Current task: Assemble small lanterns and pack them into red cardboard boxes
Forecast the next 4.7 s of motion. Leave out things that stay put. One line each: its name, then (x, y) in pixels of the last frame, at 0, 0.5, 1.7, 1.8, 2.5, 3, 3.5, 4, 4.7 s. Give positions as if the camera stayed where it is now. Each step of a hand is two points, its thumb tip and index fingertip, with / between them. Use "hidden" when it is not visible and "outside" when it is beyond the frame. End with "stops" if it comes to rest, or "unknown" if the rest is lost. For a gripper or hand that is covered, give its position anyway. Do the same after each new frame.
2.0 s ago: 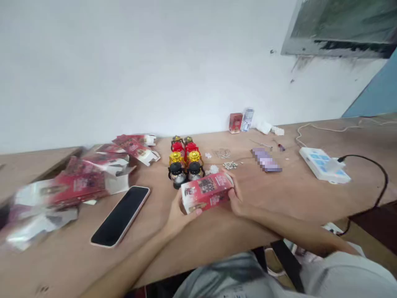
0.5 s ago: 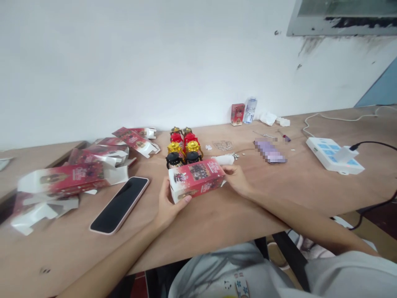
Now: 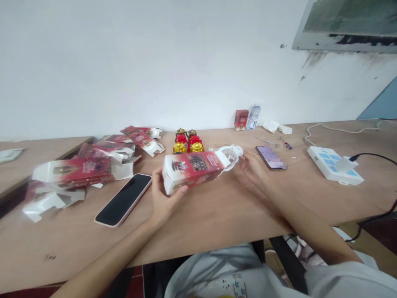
red cardboard lantern box: (194, 169) (186, 115) (192, 123) (192, 125) (198, 133) (200, 134) (199, 136) (199, 120) (197, 110)
small white lantern: (230, 156) (230, 172) stops
left hand: (186, 185)/(170, 169) (203, 142)/(180, 98) (196, 136)/(195, 112) (195, 137)/(197, 115) (198, 142)/(200, 121) (207, 149)/(199, 126) (209, 153)/(192, 135) (210, 141)/(198, 95) (196, 127)/(201, 91)
right hand: (240, 149)/(238, 152) (231, 157)/(232, 159) (211, 133)/(203, 114) (213, 132)/(204, 118) (209, 135)/(206, 125) (219, 129)/(206, 122) (225, 121)/(212, 129) (212, 129)/(211, 118) (203, 140)/(216, 70)

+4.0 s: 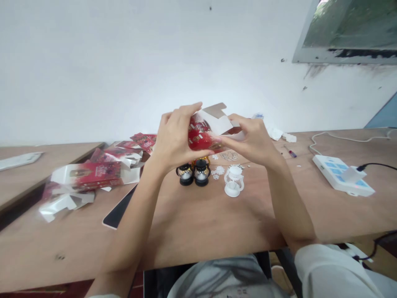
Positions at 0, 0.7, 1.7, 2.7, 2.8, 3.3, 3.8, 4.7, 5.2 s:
red cardboard lantern box: (205, 131) (202, 124) (138, 123) (146, 160) stops
small white lantern: (234, 180) (234, 180) (234, 180) (224, 173) (217, 165) (206, 131) (198, 124) (197, 128) (205, 133)
thin wire lantern handle: hidden hidden hidden hidden hidden hidden (215, 117) (226, 112) (226, 120)
left hand: (214, 148)/(203, 108) (201, 136)/(206, 105) (137, 127)/(135, 124) (166, 135)/(163, 132) (186, 137)/(185, 133) (204, 144)/(199, 134) (195, 138)/(187, 133) unknown
right hand: (216, 138)/(215, 128) (207, 148)/(220, 88) (223, 157)/(218, 140) (227, 162)/(222, 157) (223, 155)/(217, 148) (211, 137)/(212, 127) (234, 112)/(229, 111) (234, 105)/(231, 119) (226, 109)/(229, 123)

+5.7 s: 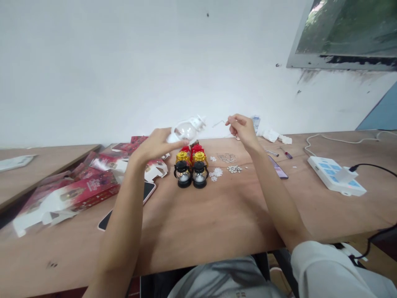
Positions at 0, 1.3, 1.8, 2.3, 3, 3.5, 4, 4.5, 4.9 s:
small white lantern: (187, 131) (126, 97) (166, 120) (206, 177) (201, 193) stops
left hand: (187, 142)/(180, 142) (139, 113)/(124, 111) (165, 130)/(152, 124) (210, 181)/(209, 167) (208, 194)/(207, 182) (208, 194)/(208, 183) (206, 196)/(202, 184) stops

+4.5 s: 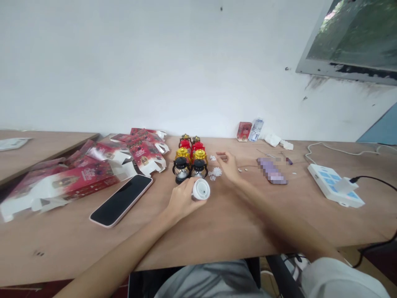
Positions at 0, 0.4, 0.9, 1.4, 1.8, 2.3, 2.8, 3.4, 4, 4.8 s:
right hand: (217, 158)/(216, 156) (207, 188)/(205, 190) (205, 191)/(207, 195) (208, 191)/(209, 197) (216, 179)/(216, 185) (216, 182)/(214, 184) (207, 195)/(202, 190) (202, 199)/(206, 198) (203, 196)/(200, 191) (203, 195)/(204, 196)

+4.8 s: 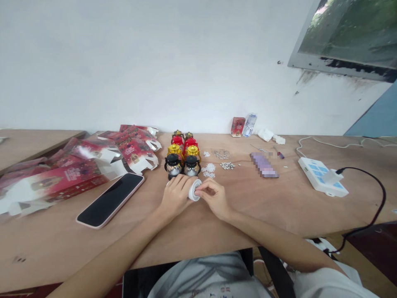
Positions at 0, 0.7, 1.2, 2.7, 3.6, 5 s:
small white lantern: (192, 190) (192, 187) (188, 183) (170, 184) (169, 179) (169, 179)
left hand: (199, 189)/(196, 181) (200, 187)/(195, 180) (194, 182)/(195, 174) (164, 193)/(175, 187) (201, 206)/(208, 200) (223, 219)/(226, 194)
right hand: (195, 192)/(196, 193) (199, 186)/(198, 190) (201, 185)/(201, 187) unknown

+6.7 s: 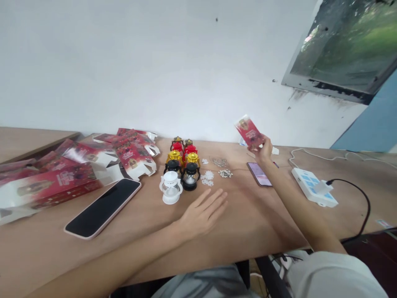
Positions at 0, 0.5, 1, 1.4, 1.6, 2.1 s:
red cardboard lantern box: (250, 134) (217, 194) stops
left hand: (215, 216)/(227, 203) (203, 200)/(205, 179) (204, 201)/(201, 185) (205, 202)/(195, 183) (205, 203)/(194, 183) (208, 204)/(201, 186)
right hand: (261, 139)/(255, 133) (224, 178)/(210, 174) (224, 185)/(217, 172) (231, 186)/(220, 183) (229, 185)/(229, 191) (218, 188)/(219, 188)

